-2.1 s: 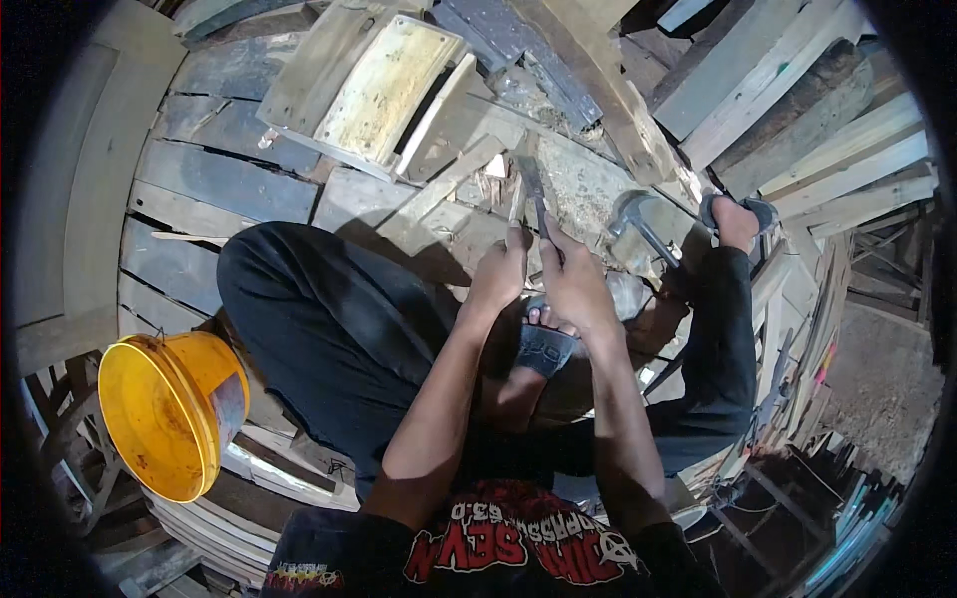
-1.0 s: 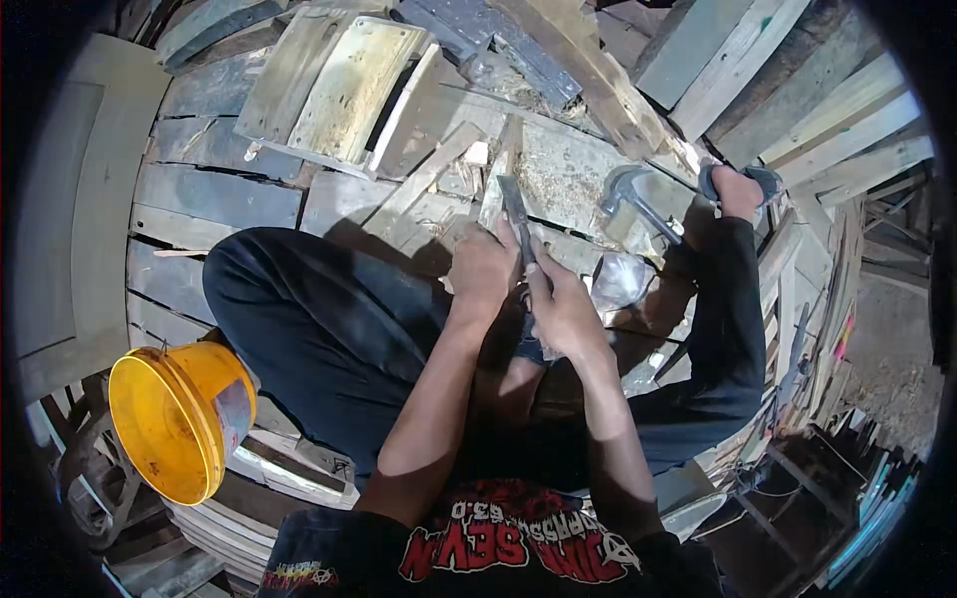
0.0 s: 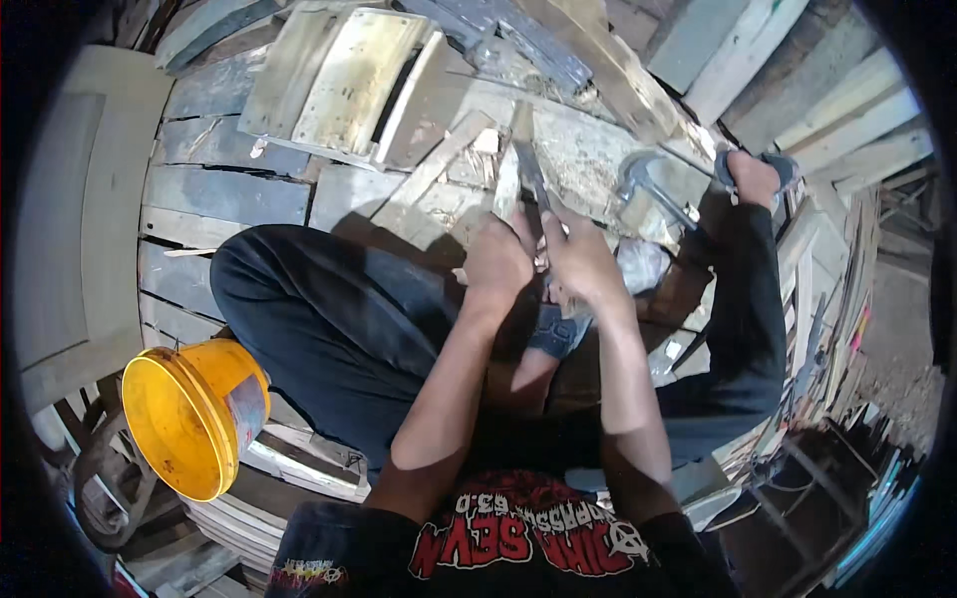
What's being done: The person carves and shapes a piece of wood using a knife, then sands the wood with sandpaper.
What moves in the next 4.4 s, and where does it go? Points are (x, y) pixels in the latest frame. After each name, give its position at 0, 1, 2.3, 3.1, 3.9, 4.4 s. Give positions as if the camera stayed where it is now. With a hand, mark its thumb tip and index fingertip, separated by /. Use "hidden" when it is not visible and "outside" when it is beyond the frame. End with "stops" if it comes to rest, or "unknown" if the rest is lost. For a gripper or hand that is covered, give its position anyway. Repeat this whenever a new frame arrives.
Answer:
thin wooden strip: (508, 179) (512, 188) (512, 166) (514, 161) (504, 166) (475, 181)
wooden-handled chisel knife: (543, 205) (564, 229) (530, 267) (551, 260) (527, 255) (512, 216)
left hand: (523, 213)/(500, 228) (531, 221)/(528, 217) (487, 190)/(513, 225) (498, 193)/(513, 221) (494, 191)/(506, 207) (460, 202)/(469, 213)
right hand: (550, 214)/(550, 195) (567, 291)/(586, 243) (537, 321)/(551, 283) (560, 314)/(572, 272) (529, 305)/(540, 263) (507, 255)/(524, 229)

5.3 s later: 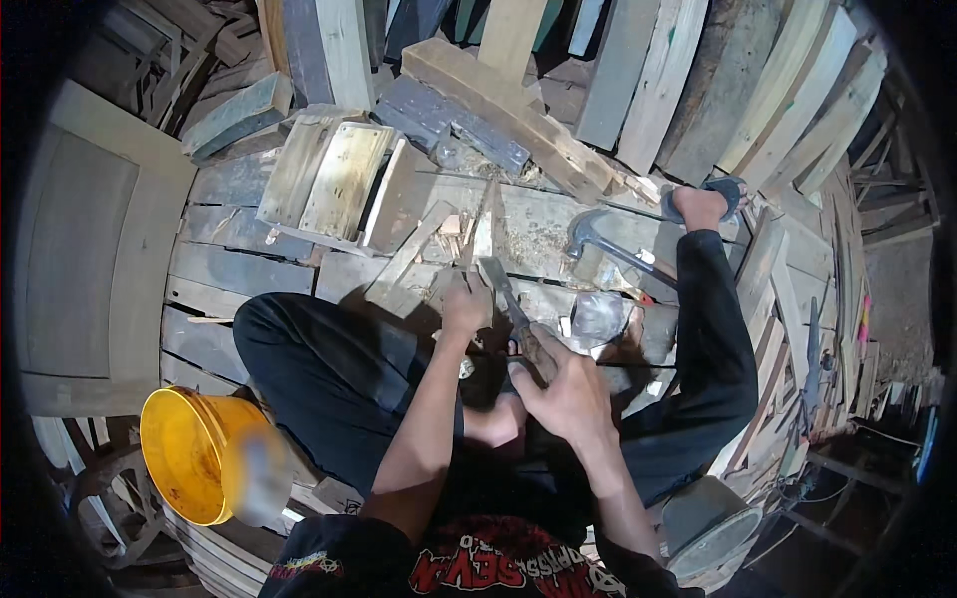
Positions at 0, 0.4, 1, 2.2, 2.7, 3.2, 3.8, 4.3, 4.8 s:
thin wooden strip: (481, 244) (485, 241) (476, 250) (471, 246) (494, 246) (472, 256) (473, 253) (479, 260) (480, 265)
wooden-handled chisel knife: (517, 317) (518, 319) (511, 310) (502, 310) (520, 315) (498, 283) (499, 313) (508, 311) (502, 295)
left hand: (475, 267)/(470, 279) (477, 268)/(481, 289) (473, 276)/(477, 295) (465, 273)/(468, 290) (485, 271)/(487, 292) (464, 275)/(472, 301) (463, 274)/(475, 295) (469, 284)/(477, 300) (472, 286)/(481, 306)
right hand: (519, 366)/(540, 324) (521, 367)/(537, 333) (516, 352)/(534, 315) (503, 357)/(523, 315) (511, 367)/(536, 332) (485, 323)/(510, 288) (497, 357)/(520, 321) (506, 360)/(531, 323) (501, 340)/(517, 306)

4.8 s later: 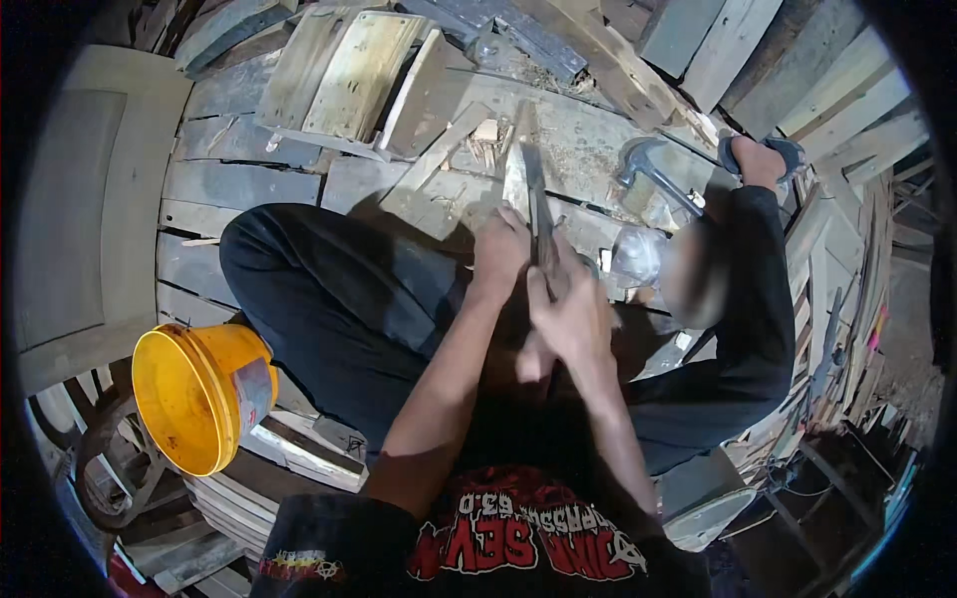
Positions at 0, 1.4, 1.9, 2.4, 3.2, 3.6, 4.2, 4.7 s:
thin wooden strip: (514, 179) (510, 181) (519, 165) (510, 157) (513, 191) (516, 182) (525, 177) (515, 176)
wooden-handled chisel knife: (543, 218) (547, 243) (546, 240) (531, 239) (549, 203) (556, 231) (549, 252) (539, 260)
left hand: (503, 202)/(510, 225) (531, 227)/(535, 222) (538, 220)/(538, 221) (528, 215)/(528, 218) (537, 231)/(539, 228) (503, 184)/(535, 217) (514, 191)/(518, 223) (500, 197)/(520, 226)
right hand: (538, 272)/(559, 233) (551, 302)/(568, 255) (552, 301)/(565, 260) (535, 294)/(551, 254) (550, 249)/(563, 216) (563, 275)/(573, 242) (546, 309)/(566, 272) (539, 312)/(559, 271)

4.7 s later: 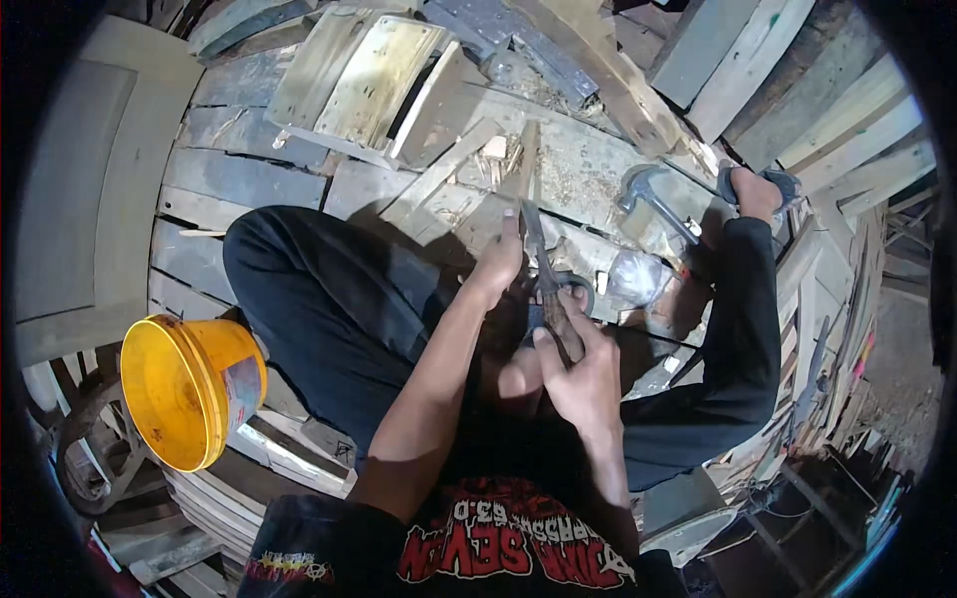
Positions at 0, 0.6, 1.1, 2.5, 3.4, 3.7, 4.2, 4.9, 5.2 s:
wooden-handled chisel knife: (546, 278) (559, 273) (556, 267) (560, 262) (573, 234) (559, 264) (544, 265) (577, 227) (568, 249)
left hand: (509, 212)/(525, 241) (521, 213)/(543, 248) (519, 207)/(542, 239) (521, 211)/(522, 238) (524, 213)/(542, 237) (507, 215)/(512, 231) (515, 211)/(513, 241) (517, 219)/(532, 260) (515, 220)/(526, 258)
right hand: (541, 329)/(563, 290) (555, 332)/(578, 291) (544, 326)/(576, 283) (549, 320)/(578, 286) (587, 259)/(587, 260) (577, 304)/(577, 276) (542, 311)/(559, 279) (596, 245)/(586, 248) (578, 295)/(580, 260)

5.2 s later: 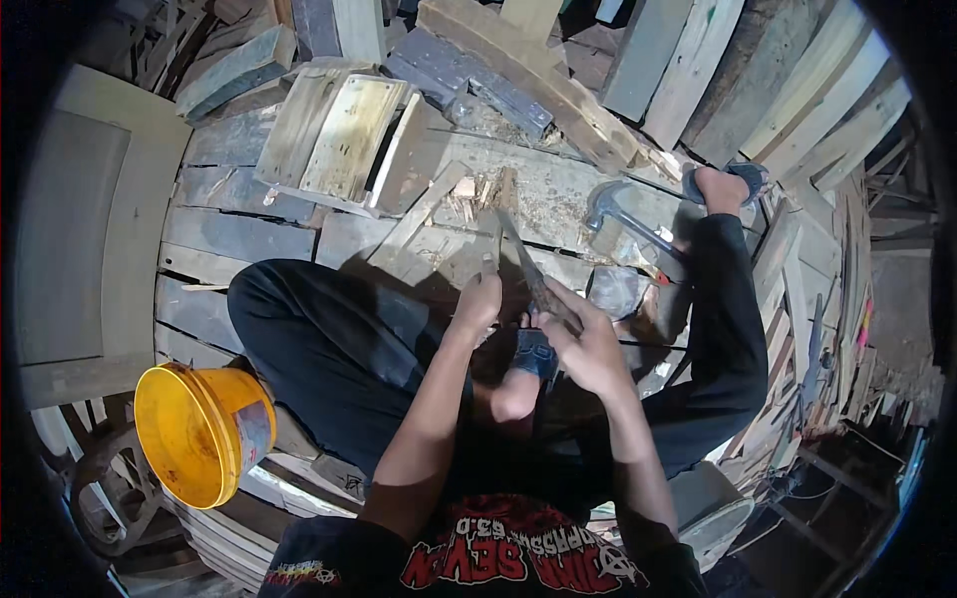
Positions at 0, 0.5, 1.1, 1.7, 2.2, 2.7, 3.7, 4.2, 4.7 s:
thin wooden strip: (498, 242) (502, 239) (499, 250) (501, 245) (500, 244) (496, 242) (474, 226) (490, 206) (513, 240)
wooden-handled chisel knife: (534, 274) (518, 264) (524, 250) (523, 228) (533, 216) stops
left hand: (485, 254)/(502, 288) (488, 261)/(515, 283) (489, 260)/(512, 278) (490, 255)/(512, 275) (503, 268)/(511, 260) (490, 261)/(504, 265) (476, 264)/(449, 269) (449, 256)/(465, 267) (492, 261)/(507, 282)
right hand: (546, 314)/(545, 282) (545, 279)/(545, 272) (575, 259)/(598, 250) (561, 275)/(586, 247) (507, 298)/(510, 278) (498, 295)/(499, 284) (600, 265)/(606, 255) (605, 286)/(631, 276) (608, 284)/(625, 273)

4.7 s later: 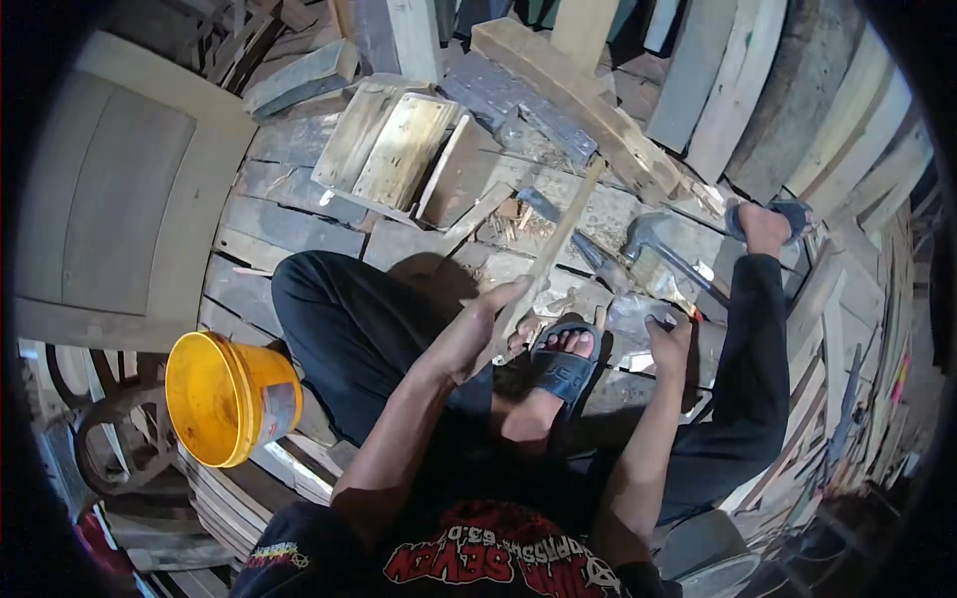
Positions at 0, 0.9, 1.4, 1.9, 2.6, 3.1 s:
thin wooden strip: (544, 262) (504, 311) (479, 288) (493, 272) (496, 284) (498, 288)
piece of sandpaper: (640, 318) (533, 287) (518, 267) (476, 268) (516, 253) (510, 260)
left hand: (523, 279)/(536, 301) (487, 349)/(487, 316) (455, 281)/(468, 294) (449, 299)/(460, 304) (453, 300)/(466, 291) (467, 313)/(476, 312)
right hand: (644, 318)/(663, 309) (542, 297)/(540, 278) (527, 301)/(517, 282) (486, 303)/(476, 282) (514, 280)/(509, 270) (530, 274)/(528, 272)

